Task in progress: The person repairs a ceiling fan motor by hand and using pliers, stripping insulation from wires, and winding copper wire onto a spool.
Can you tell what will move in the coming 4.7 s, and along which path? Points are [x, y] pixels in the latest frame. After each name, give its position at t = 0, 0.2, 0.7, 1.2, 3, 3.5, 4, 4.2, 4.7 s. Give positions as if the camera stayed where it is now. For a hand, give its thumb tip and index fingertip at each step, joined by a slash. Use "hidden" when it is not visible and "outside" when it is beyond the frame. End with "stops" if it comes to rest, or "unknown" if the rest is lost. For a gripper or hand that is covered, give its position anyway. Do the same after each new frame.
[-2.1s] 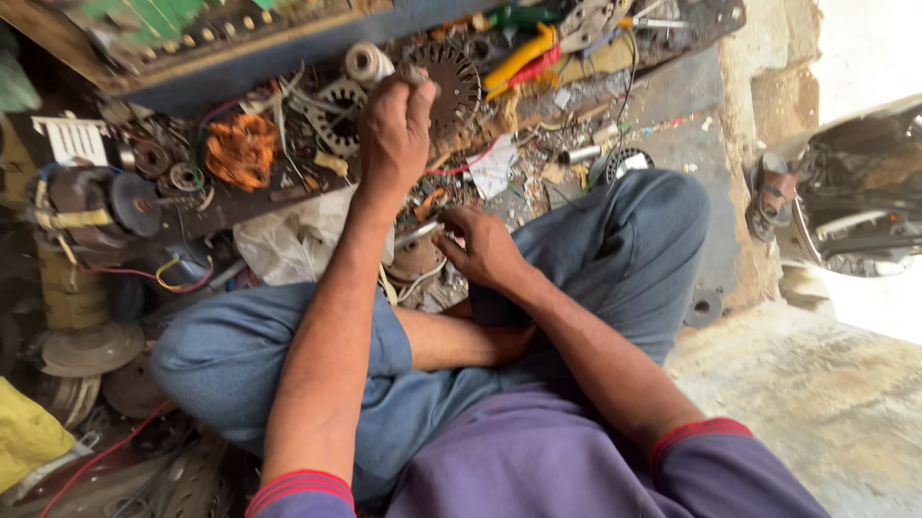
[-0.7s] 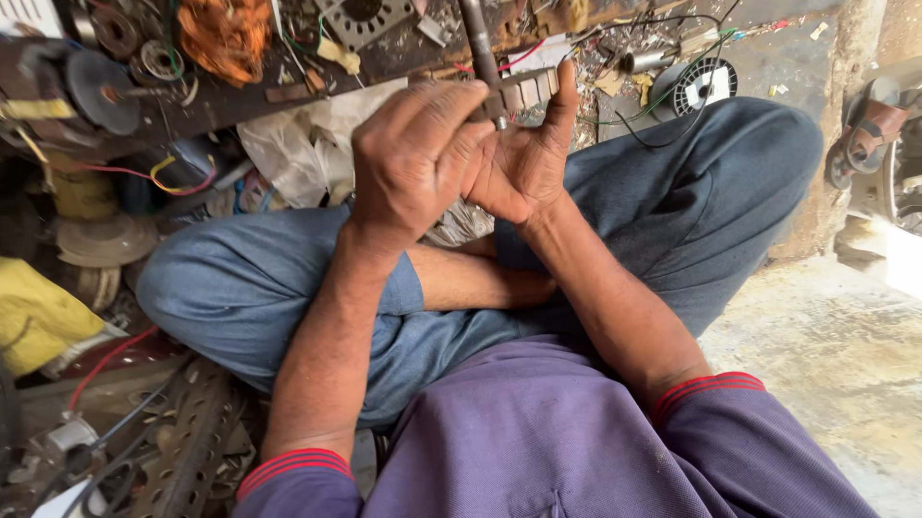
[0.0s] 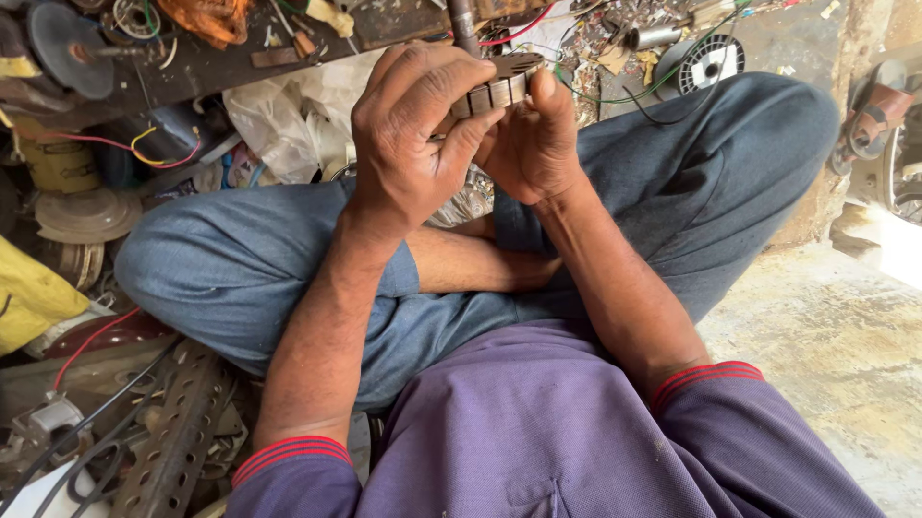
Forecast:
slotted metal fan stator with shaft: [487, 83] [490, 79] [490, 159] [506, 129] [489, 126] [486, 160] [488, 139] [508, 137] [513, 126]
left hand: [502, 108]/[483, 58] [504, 107]/[486, 65] [516, 187]/[503, 141] [415, 58]/[398, 35] outside unknown
right hand: [551, 72]/[467, 63] [558, 75]/[472, 51] [511, 115]/[471, 125] [554, 63]/[452, 93] [497, 69]/[442, 82] [468, 103]/[432, 100] [507, 86]/[451, 89] [521, 64]/[464, 63] [559, 60]/[452, 91]

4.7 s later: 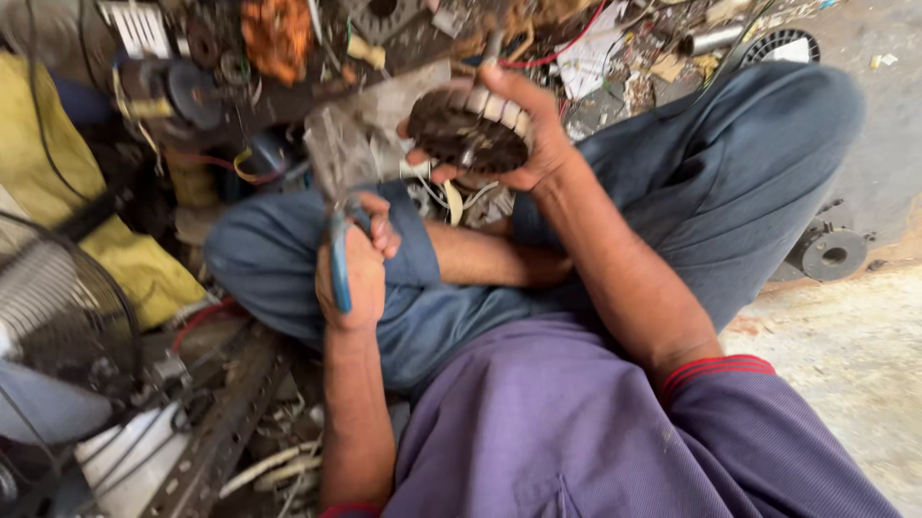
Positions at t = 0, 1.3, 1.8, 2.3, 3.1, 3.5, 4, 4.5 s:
blue-handled long-nose pliers: [339, 216] [453, 304] [479, 149] [489, 160] [400, 190] [365, 204] [413, 193] [355, 269]
left hand: [338, 232]/[376, 214] [471, 253]/[451, 216] [473, 196]/[466, 145] [473, 194]/[467, 143] [388, 257]/[361, 206] [377, 253]/[344, 201] [392, 240]/[406, 188] [385, 257]/[385, 229]
right hand: [498, 68]/[420, 105] [488, 66]/[434, 96] [485, 52]/[450, 90] [494, 62]/[442, 99] [488, 66]/[459, 97] [485, 75]/[465, 63] [493, 86]/[484, 33] [472, 121]/[490, 26]

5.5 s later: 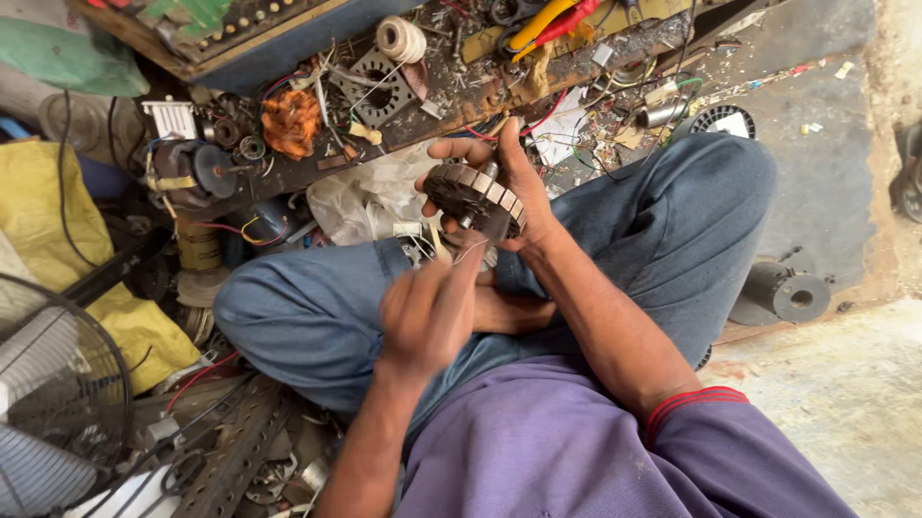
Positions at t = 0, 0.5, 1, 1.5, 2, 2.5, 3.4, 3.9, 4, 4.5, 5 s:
slotted metal fan stator with shaft: [474, 199] [473, 193] [466, 208] [465, 236] [454, 224] [446, 215] [448, 206] [448, 200] [446, 196] [460, 204] [538, 174]
blue-handled long-nose pliers: [473, 252] [453, 268] [361, 273] [361, 287] [418, 266] [397, 291] [419, 269] [413, 261] [410, 262] [389, 268] [448, 176]
left hand: [460, 276]/[454, 252] [462, 262]/[453, 237] [390, 300]/[338, 263] [386, 308]/[339, 266] [403, 311]/[416, 245] [397, 302]/[394, 253] [400, 306]/[407, 266] [404, 299]/[402, 263] [403, 297]/[405, 258] [396, 307]/[383, 270] [458, 202]/[443, 162]
right hand: [521, 120]/[435, 149] [508, 123]/[434, 157] [490, 135]/[428, 171] [469, 160]/[416, 187] [469, 160]/[428, 170] [441, 177]/[441, 165] [440, 185]/[450, 132] [438, 188]/[454, 132] [432, 191]/[452, 128] [455, 187]/[471, 143] [584, 121]/[526, 129]

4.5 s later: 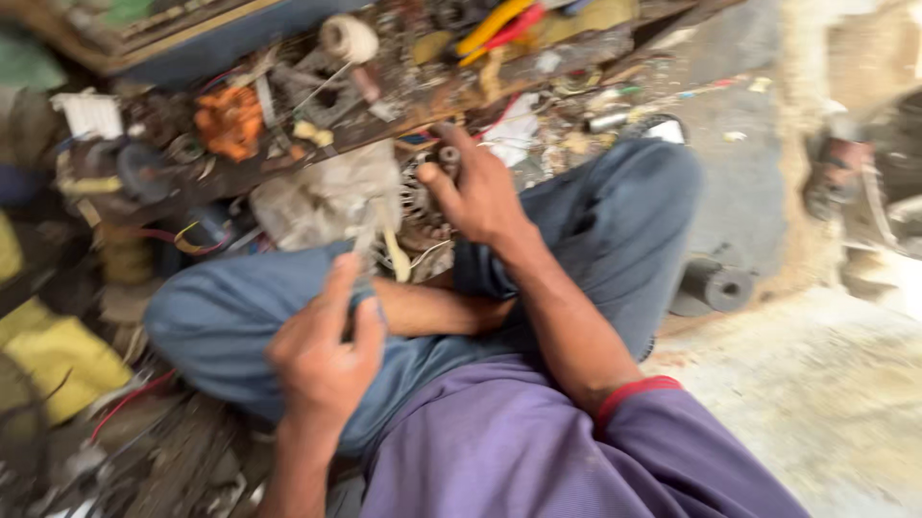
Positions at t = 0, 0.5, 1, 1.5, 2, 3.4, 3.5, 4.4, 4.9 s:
slotted metal fan stator with shaft: [429, 194] [506, 164] [524, 176] [491, 207] [455, 210] [465, 172] [471, 178] [467, 210] [462, 199]
blue-handled long-nose pliers: [360, 259] [414, 166] [475, 82] [462, 76] stops
left hand: [368, 300]/[354, 261] [427, 193]/[410, 152] [483, 117]/[465, 56] [463, 222]/[448, 164] [448, 222]/[435, 196] [501, 265]/[483, 209] [477, 246]/[454, 200] [410, 195]/[424, 146] [402, 203]/[412, 139]
right hand: [424, 177]/[439, 132] [550, 111]/[493, 118] [570, 122]/[505, 123] [481, 170]/[445, 172] [478, 173]/[474, 180] [541, 135]/[449, 135] [546, 133]/[446, 136] [556, 152]/[443, 164] [539, 139]/[429, 162]

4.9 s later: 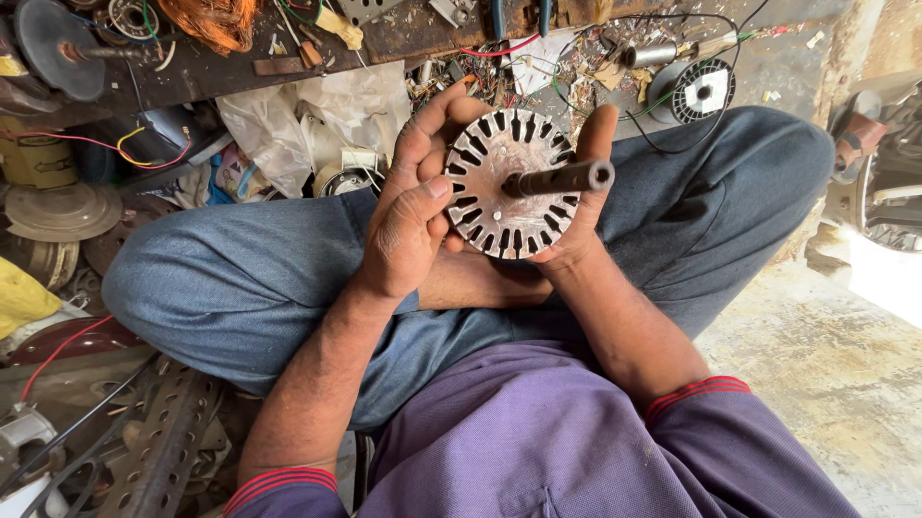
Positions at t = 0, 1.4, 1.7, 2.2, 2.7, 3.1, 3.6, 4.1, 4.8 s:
slotted metal fan stator with shaft: [511, 184] [512, 180] [514, 179] [517, 176] [477, 204] [461, 184] [416, 165] [515, 244] [499, 258]
left hand: [435, 188]/[449, 86] [456, 187]/[447, 97] [459, 173]/[458, 94] [462, 181]/[444, 95] [473, 178]/[476, 164] [420, 170]/[436, 154] [350, 135]/[382, 130] [514, 214]/[517, 216] [509, 212]/[513, 171]
right hand: [624, 112]/[467, 122] [607, 109]/[455, 117] [611, 114]/[467, 113] [618, 126]/[486, 112] [548, 147]/[460, 135] [535, 156]/[467, 127] [573, 220]/[563, 188] [584, 174]/[484, 182] [538, 221]/[483, 194]

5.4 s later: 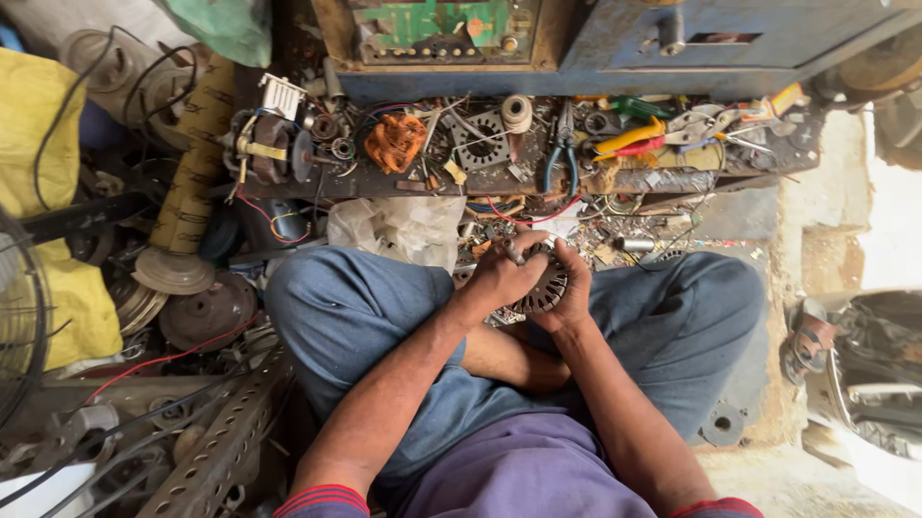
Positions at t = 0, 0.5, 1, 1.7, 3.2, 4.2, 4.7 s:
slotted metal fan stator with shaft: [534, 281] [527, 279] [516, 262] [511, 267] [533, 260] [509, 253] [537, 276]
small spool of white thread: [516, 114] [516, 114] [516, 114] [500, 108] [482, 113] stops
small brown piece of sandpaper: [514, 147] hidden hidden hidden [557, 262] [499, 274] [516, 283]
left hand: [542, 259]/[544, 237] [539, 269]/[533, 231] [541, 162]/[541, 154] [516, 151]/[511, 154] [566, 265]/[575, 256] [538, 264]/[528, 255] [543, 286]/[532, 279]
right hand: [564, 243]/[523, 230] [554, 254]/[524, 244] [543, 232]/[527, 238] [539, 236]/[524, 231] [561, 243]/[541, 237] [542, 224]/[532, 221] [570, 244]/[553, 248]

